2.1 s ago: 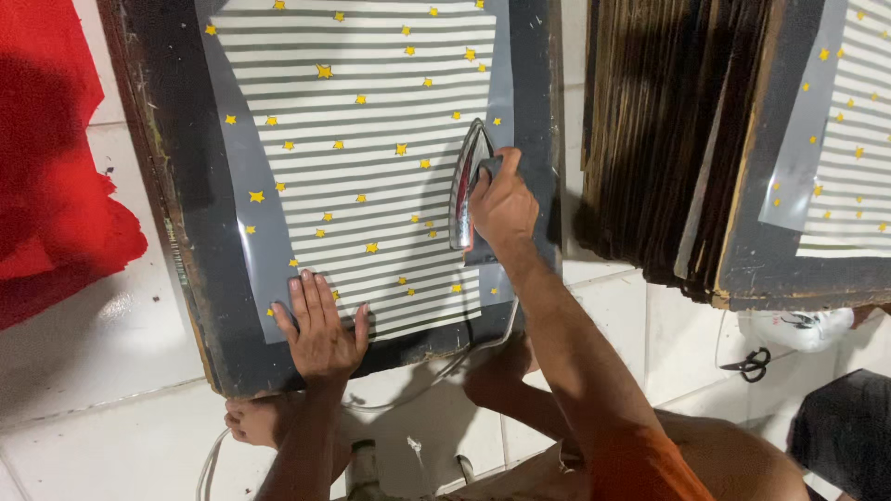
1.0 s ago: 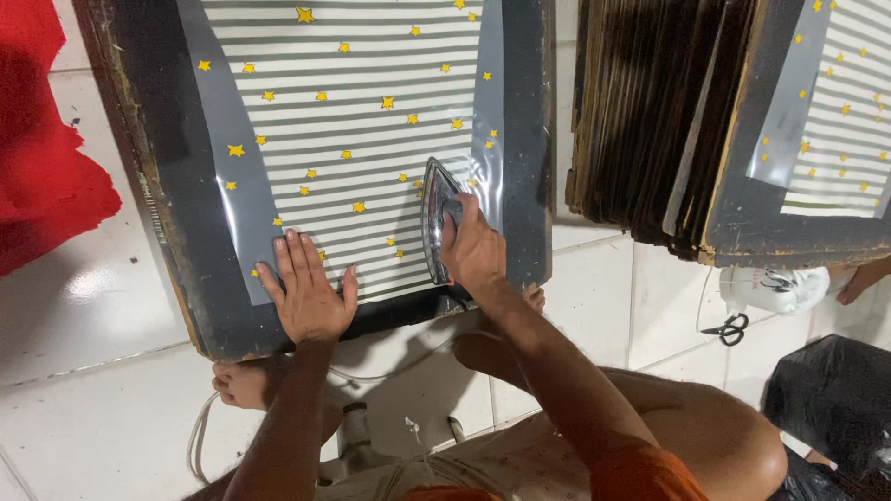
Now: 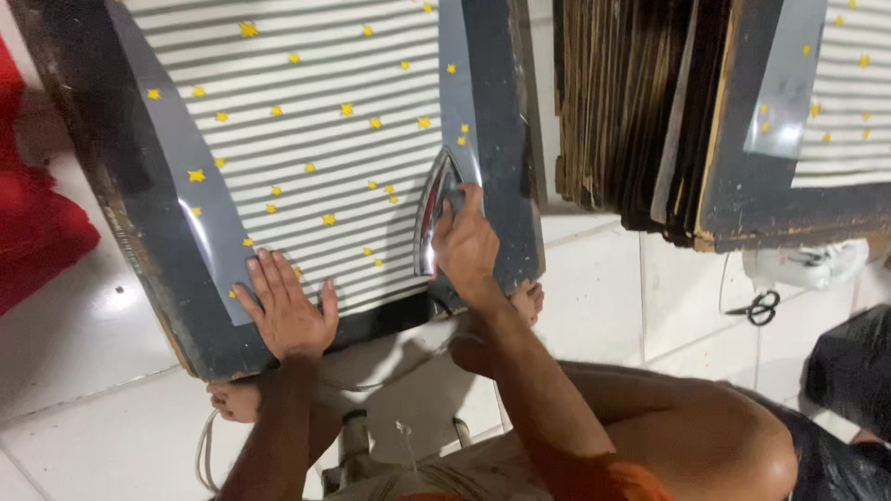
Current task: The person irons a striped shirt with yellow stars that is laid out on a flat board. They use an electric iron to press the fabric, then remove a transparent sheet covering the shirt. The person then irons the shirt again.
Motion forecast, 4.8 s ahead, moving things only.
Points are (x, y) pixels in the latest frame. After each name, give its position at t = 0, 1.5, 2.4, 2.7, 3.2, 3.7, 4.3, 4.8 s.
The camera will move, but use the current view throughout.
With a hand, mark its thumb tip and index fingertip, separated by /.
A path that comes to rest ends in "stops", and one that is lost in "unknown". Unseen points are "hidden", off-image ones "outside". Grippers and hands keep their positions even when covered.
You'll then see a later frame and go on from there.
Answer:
electric iron: (440, 220) (410, 98) (348, 118) (347, 117) (347, 115) (334, 114) (310, 104) (311, 104)
left hand: (329, 285)/(280, 256) (328, 285)/(276, 258) (307, 285)/(261, 258) (293, 285)/(244, 259) stops
right hand: (449, 215)/(461, 196) (415, 82)/(421, 66) (345, 103)/(349, 82) (344, 101)/(348, 82) (347, 100)/(349, 81) (335, 98)/(337, 79) (310, 87)/(311, 66) (312, 87)/(313, 68)

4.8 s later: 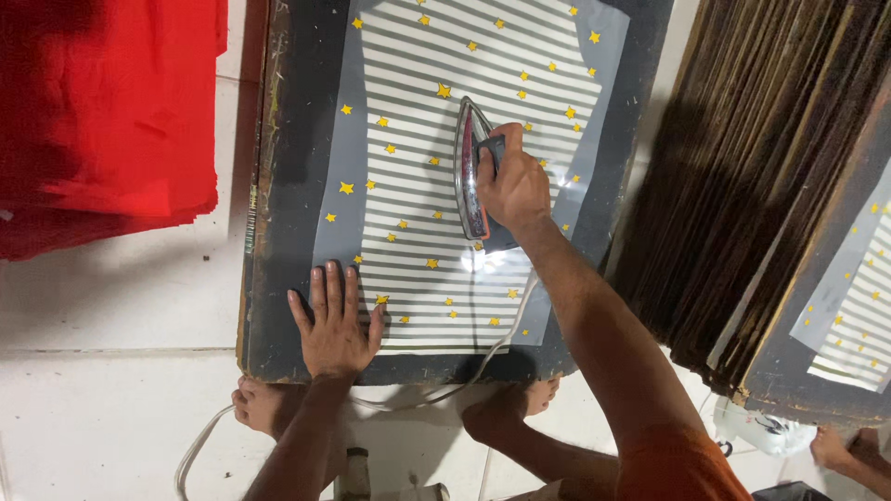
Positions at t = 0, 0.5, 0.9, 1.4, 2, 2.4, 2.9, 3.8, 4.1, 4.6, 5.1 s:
electric iron: (477, 171) (427, 183) (426, 183) (426, 183) (420, 223) (422, 224) (377, 174) (390, 178) (456, 102) (444, 55) (480, 46)
left hand: (380, 315)/(353, 274) (378, 314)/(351, 274) (379, 315)/(352, 274) (379, 314)/(351, 274) (362, 318)/(328, 278) (334, 309)/(300, 277) (334, 311)/(298, 279) (354, 269)/(324, 234) stops
right hand: (487, 160)/(494, 146) (431, 172)/(435, 155) (431, 173)/(437, 154) (430, 173)/(436, 154) (423, 218)/(431, 197) (426, 219)/(434, 200) (383, 157)/(394, 142) (383, 157)/(397, 145) (458, 77)/(464, 68) (442, 28)/(453, 17) (447, 87)/(474, 10)

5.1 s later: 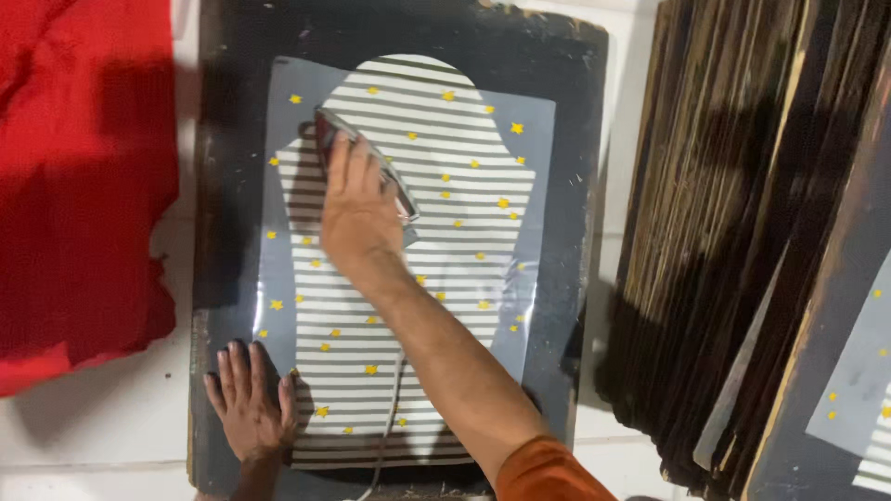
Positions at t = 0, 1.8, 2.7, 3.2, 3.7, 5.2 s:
electric iron: (365, 170) (402, 141) (410, 139) (407, 141) (424, 143) (477, 132)
left hand: (286, 385)/(255, 353) (398, 136)/(350, 95) (411, 138)/(363, 103) (410, 144)/(360, 103) (430, 133)/(384, 94) (483, 138)/(445, 94)
right hand: (341, 210)/(347, 144) (762, 341)/(847, 292) (744, 357)/(738, 372) unknown

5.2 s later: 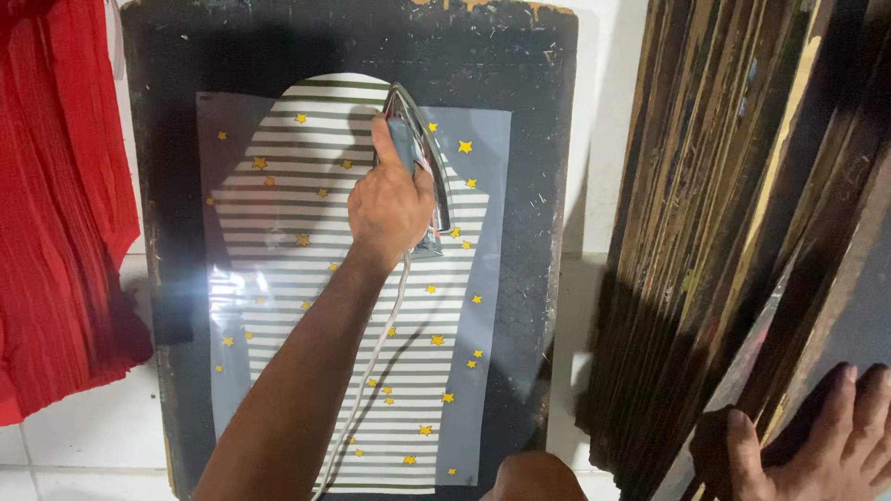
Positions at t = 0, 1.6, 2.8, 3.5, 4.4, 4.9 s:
electric iron: (415, 164) (442, 221) outside outside stops
black board with striped fabric and star film: (355, 278) (355, 278) (365, 308) (341, 357) outside outside
left hand: (418, 173)/(374, 125) (453, 246)/(414, 196) outside (182, 456)/(171, 435) outside (701, 498)/outside
right hand: (733, 420)/(851, 377) (737, 425)/(852, 386) (510, 498)/(557, 455) outside/(596, 498) outside outside

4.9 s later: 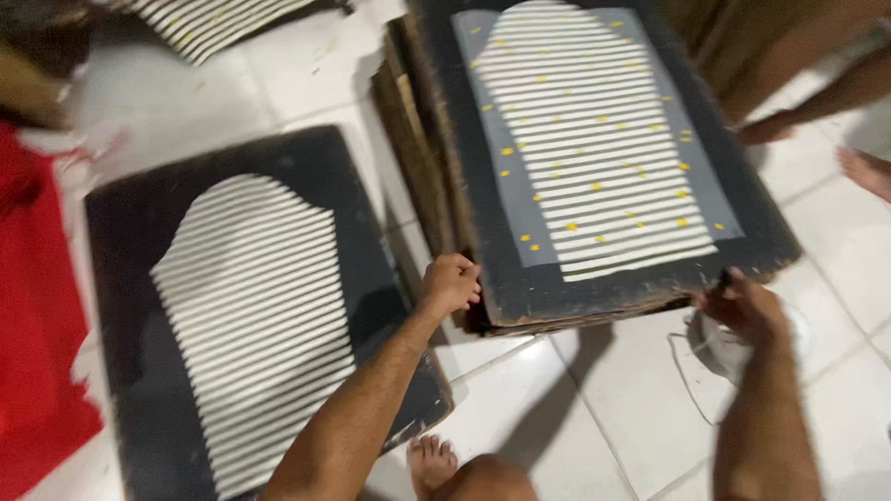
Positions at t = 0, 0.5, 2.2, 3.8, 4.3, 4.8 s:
black board with striped fabric and star film: (592, 146) (543, 160) stops
left hand: (478, 273)/(481, 282) (173, 471)/(158, 467) outside unknown
right hand: (726, 267)/(719, 285) (425, 448)/(428, 421) outside outside outside outside

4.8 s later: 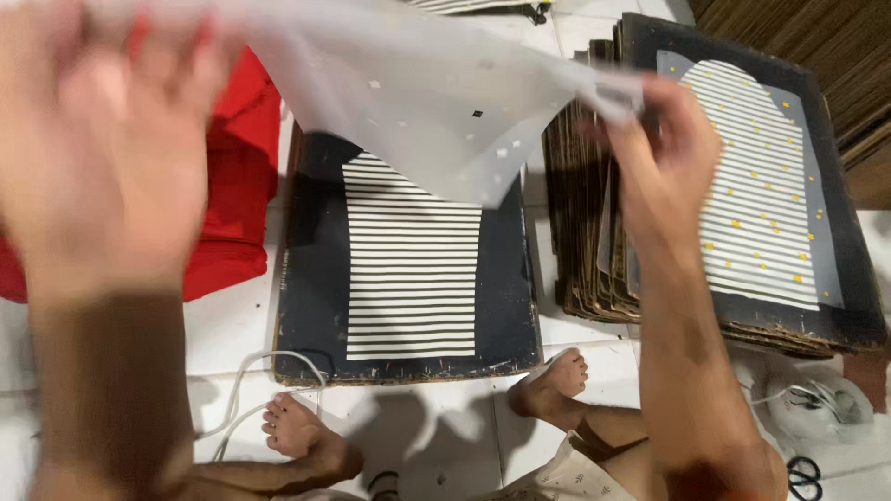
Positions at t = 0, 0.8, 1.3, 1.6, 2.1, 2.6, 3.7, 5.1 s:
transparent sheet with yellow stars: (432, 90) (411, 249) (423, 245) (420, 245) (422, 244) (420, 254) (420, 221) (416, 232)
left hand: (91, 74)/(120, 60) (330, 366)/(323, 370) (423, 359)/(398, 323) (423, 365)/(398, 324) (424, 359)/(397, 324) (393, 351)/(372, 325) (358, 345)/(351, 321) (357, 357)/(343, 335)
right hand: (604, 112)/(606, 89) (472, 319)/(499, 309) (480, 289)/(492, 276) (456, 239)/(463, 231) (486, 251)/(483, 251) (501, 347)/(511, 325) (474, 338)/(485, 312) (481, 364)/(489, 335)

